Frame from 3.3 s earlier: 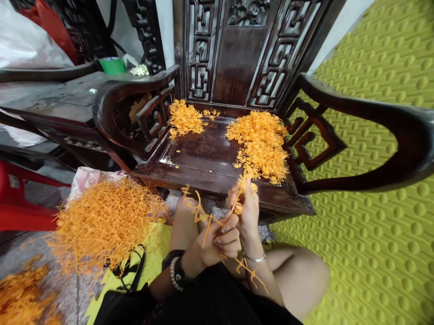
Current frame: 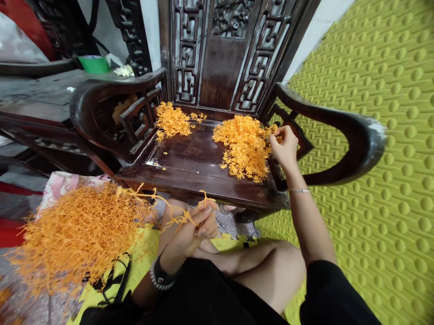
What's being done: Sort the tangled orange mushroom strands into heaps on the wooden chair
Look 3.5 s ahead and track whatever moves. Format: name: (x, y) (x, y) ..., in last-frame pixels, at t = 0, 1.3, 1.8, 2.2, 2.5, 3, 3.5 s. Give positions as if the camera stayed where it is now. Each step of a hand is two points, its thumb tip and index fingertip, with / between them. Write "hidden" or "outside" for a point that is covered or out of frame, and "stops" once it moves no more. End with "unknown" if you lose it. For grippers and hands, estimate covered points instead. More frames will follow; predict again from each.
long branching orange mushroom strand: (178, 215) (198, 229) (183, 236) (209, 241) (191, 242) (186, 249) (188, 244)
small orange mushroom sprig: (273, 133) (225, 177) (249, 178) (217, 181) (218, 191) (222, 196) (253, 193)
left hand: (211, 208)/(215, 212) (227, 195)/(221, 203) (214, 196)/(212, 210) (214, 195)/(222, 201) (221, 202)/(221, 216) (226, 211)/(217, 230) (222, 207)/(208, 226)
right hand: (270, 137)/(271, 133) (230, 176)/(227, 172) (263, 170)/(257, 164) (230, 185)/(225, 183) (228, 189)/(223, 189) (223, 195)/(213, 198) (258, 187)/(256, 176)

